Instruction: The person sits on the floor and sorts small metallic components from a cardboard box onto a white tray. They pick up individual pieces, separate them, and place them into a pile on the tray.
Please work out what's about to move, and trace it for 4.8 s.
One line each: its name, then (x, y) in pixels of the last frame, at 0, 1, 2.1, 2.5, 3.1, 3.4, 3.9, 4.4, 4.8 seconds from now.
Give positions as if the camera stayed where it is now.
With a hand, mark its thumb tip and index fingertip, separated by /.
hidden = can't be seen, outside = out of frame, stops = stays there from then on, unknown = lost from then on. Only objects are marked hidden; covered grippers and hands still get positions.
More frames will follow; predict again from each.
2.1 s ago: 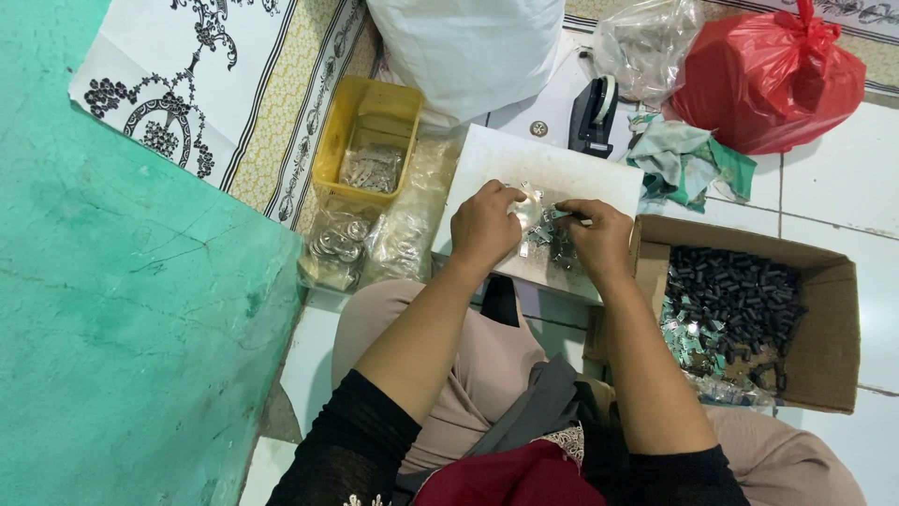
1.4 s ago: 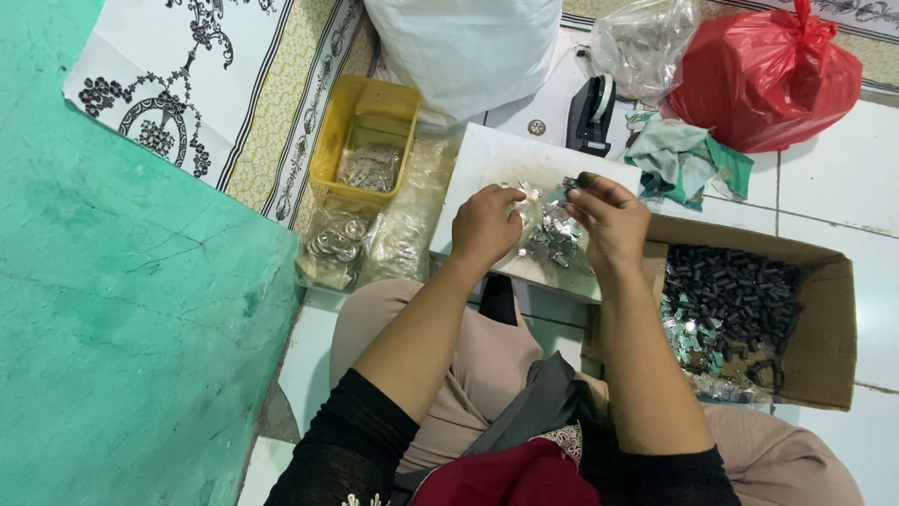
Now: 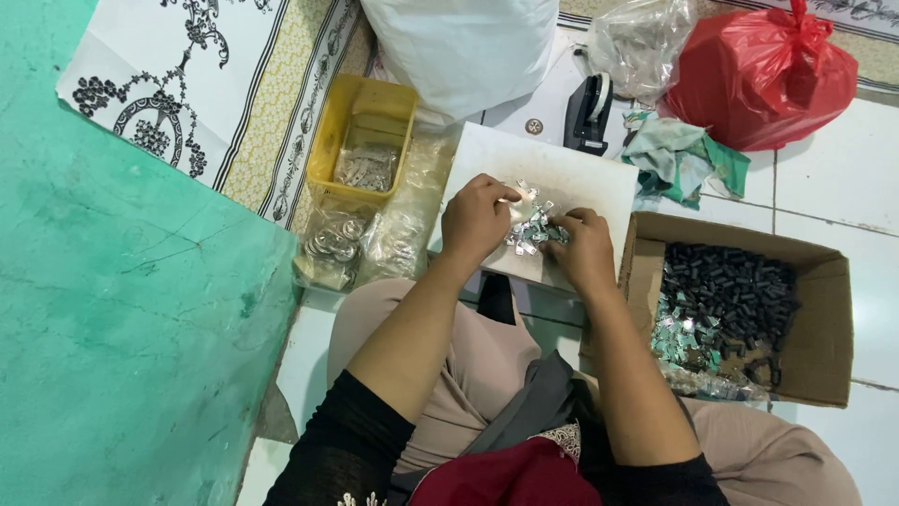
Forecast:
bunch of small shiny metal pieces: (538, 232) (550, 238) (529, 231) (545, 236) (557, 234) (528, 223) (535, 238) (535, 238) (550, 241)
left hand: (496, 207)/(518, 202) (507, 214)/(513, 194) (496, 197)/(494, 176) (506, 206)/(507, 183) (507, 208)/(509, 180) (504, 201)/(503, 177) stops
right hand: (548, 243)/(552, 221) (554, 193)/(569, 184) (524, 245)/(527, 213) (542, 231)/(544, 215) (559, 202)/(573, 193) (528, 200)/(530, 200) (523, 212)/(519, 209) (553, 211)/(555, 191) (560, 273)/(568, 232)

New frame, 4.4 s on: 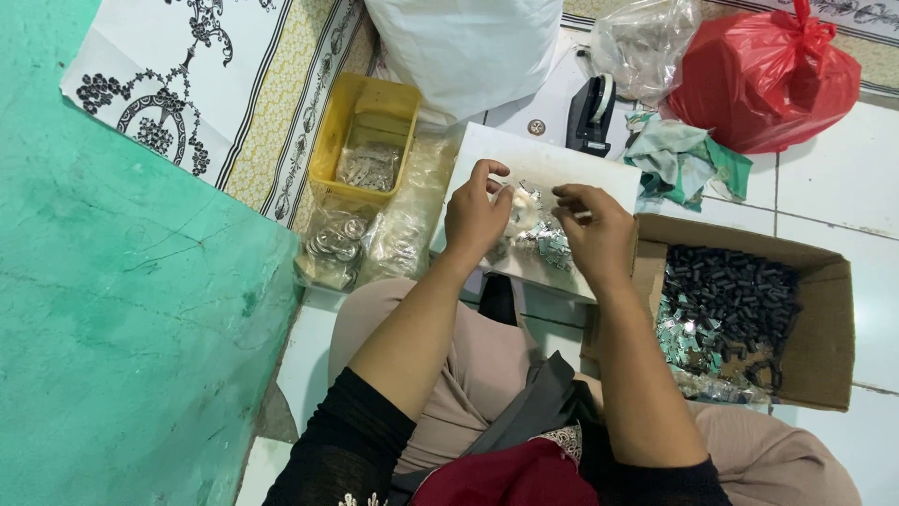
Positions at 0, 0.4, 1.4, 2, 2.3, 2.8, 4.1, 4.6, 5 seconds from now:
left hand: (507, 192)/(504, 177) (507, 191)/(502, 175) (514, 228)/(525, 214) (512, 221)/(526, 213) (512, 221)/(526, 212) (512, 224)/(527, 207) (516, 219)/(527, 200) (513, 212)/(526, 195) (513, 212)/(522, 191)
right hand: (556, 211)/(558, 190) (562, 273)/(571, 232) (547, 241)/(548, 226) (549, 241)/(548, 227) (552, 242)/(552, 231) (567, 229)/(566, 215) (538, 216)/(541, 200) (545, 257)/(550, 229) (556, 245)/(556, 230)

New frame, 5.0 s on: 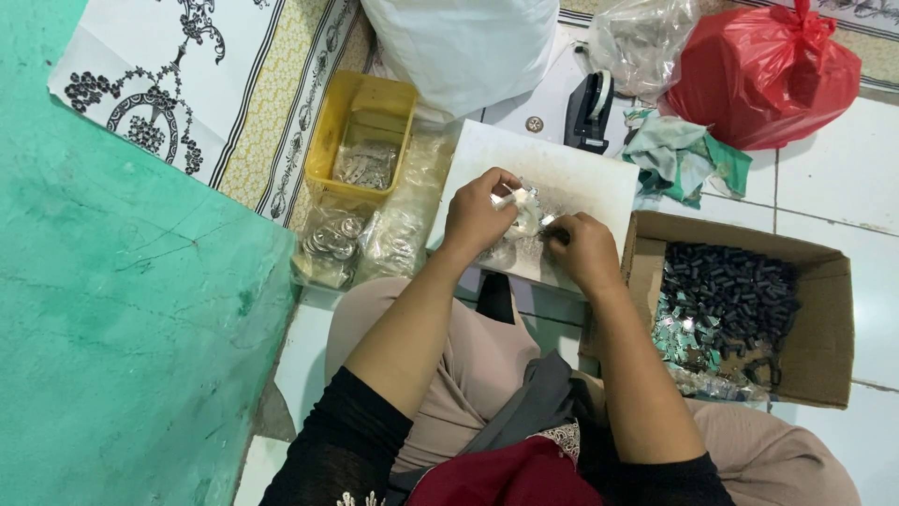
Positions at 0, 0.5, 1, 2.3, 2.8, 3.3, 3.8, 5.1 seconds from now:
small clear plastic bag: (515, 224) (515, 222) (515, 222) (492, 197) (507, 223) (503, 217) (502, 218) (495, 213)
bunch of small shiny metal pieces: (549, 229) (551, 229) (543, 215) (519, 218) (529, 207) (532, 224) (539, 221) (528, 221)
left hand: (510, 210)/(518, 189) (508, 207)/(514, 188) (509, 207)/(512, 184) (477, 179)/(480, 163) (502, 214)/(505, 173) (493, 204)/(493, 192) (495, 201)/(492, 193) (494, 179)/(490, 182)
right hand: (553, 242)/(553, 228) (560, 232)/(565, 220) (531, 200)/(546, 189) (531, 221)/(537, 201) (522, 232)/(522, 220) (529, 229)/(532, 215) (536, 218)/(546, 203) (540, 201)/(535, 191)

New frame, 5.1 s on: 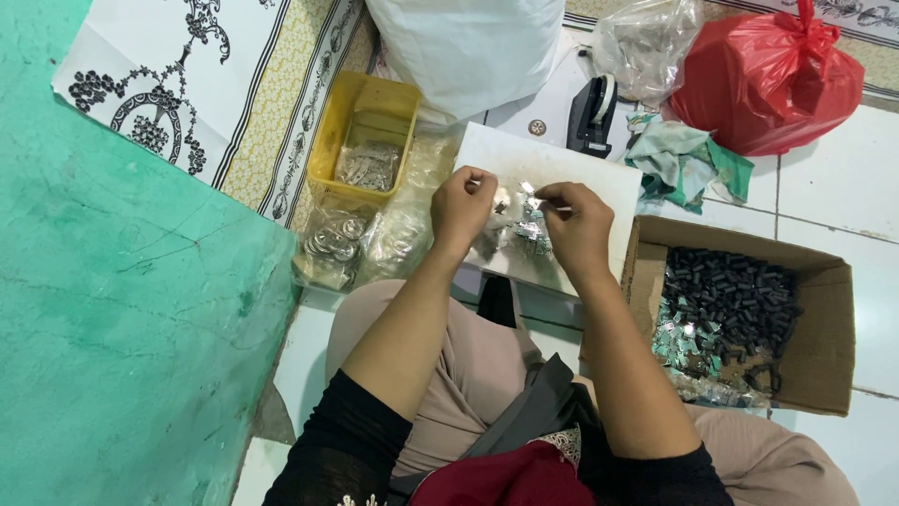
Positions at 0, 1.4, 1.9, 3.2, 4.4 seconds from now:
small clear plastic bag: (499, 216) (501, 220) (504, 224) (498, 231) (482, 192)
bunch of small shiny metal pieces: (531, 225) (533, 225) (546, 222) (518, 221) (500, 214)
left hand: (498, 182)/(494, 186) (503, 189)/(501, 187) (510, 194)/(503, 192) (502, 186)/(510, 188) (464, 166)/(470, 163)
right hand: (544, 205)/(539, 195) (543, 230)/(532, 221) (549, 195)/(556, 183) (525, 214)/(519, 182) (483, 218)/(498, 193)

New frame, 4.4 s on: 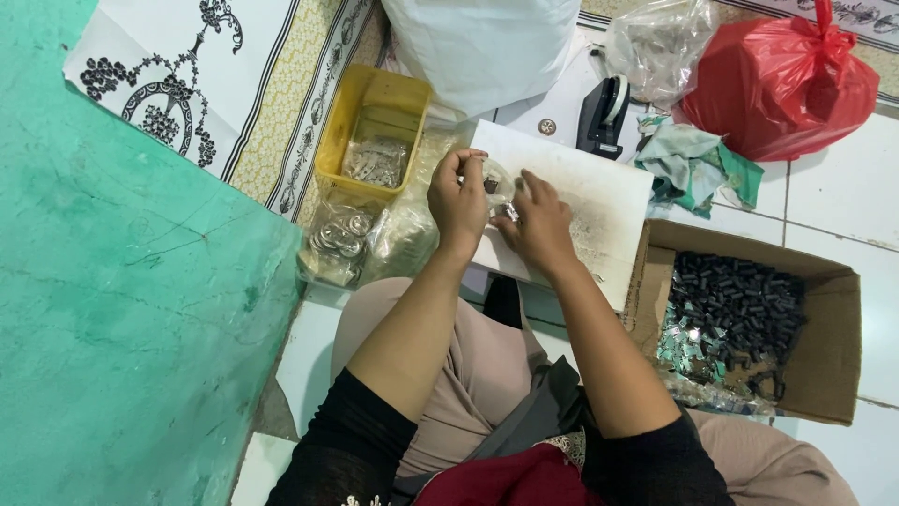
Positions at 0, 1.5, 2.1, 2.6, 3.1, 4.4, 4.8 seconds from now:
small clear plastic bag: (496, 190) (517, 217) (514, 222) (511, 221) (511, 220) (498, 195) (517, 218)
bunch of small shiny metal pieces: (511, 212) (548, 226) (534, 200) (539, 234) (539, 234) hidden (553, 235)
left hand: (479, 163)/(485, 160) (522, 179)/(526, 176) (523, 178)/(525, 175) (523, 181)/(529, 178) (519, 176)/(529, 175) (492, 159)/(501, 156) (528, 182)/(526, 173)
right hand: (494, 216)/(510, 191) (560, 214)/(562, 204) (539, 196)/(540, 184) (531, 203)/(531, 188) (530, 204)/(525, 183) (523, 219)/(518, 213) (555, 249)/(546, 225)

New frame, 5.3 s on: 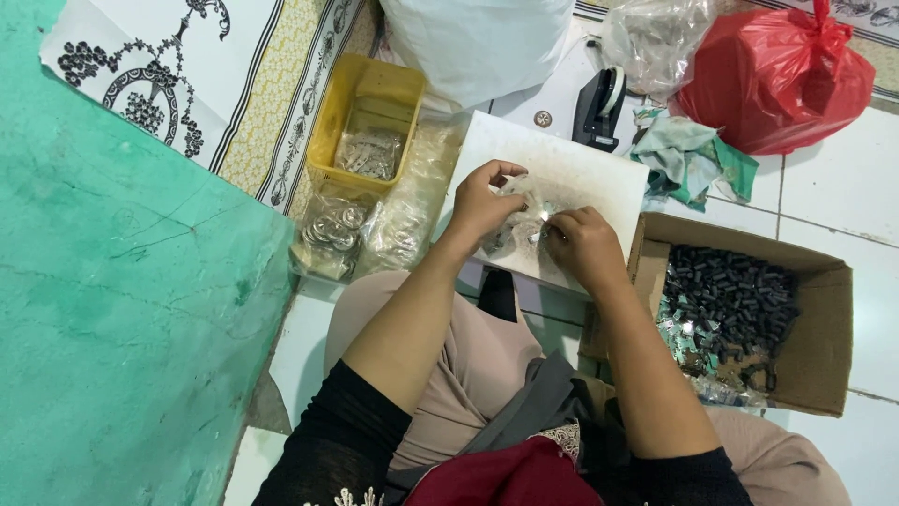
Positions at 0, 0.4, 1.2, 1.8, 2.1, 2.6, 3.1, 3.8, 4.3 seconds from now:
bunch of small shiny metal pieces: (545, 228) (554, 221) (536, 227) (541, 230) (552, 227) (546, 225) (543, 226) (568, 210) (524, 191)
left hand: (526, 203)/(524, 173) (522, 199)/(521, 173) (518, 189)/(517, 174) stops
right hand: (553, 232)/(550, 222) (566, 222)/(566, 211) (541, 197)/(538, 184) (546, 229)/(540, 224) (564, 235)/(566, 212) (535, 233)/(544, 210) (549, 232)/(544, 221) (571, 212)/(575, 200) (524, 198)/(526, 187)

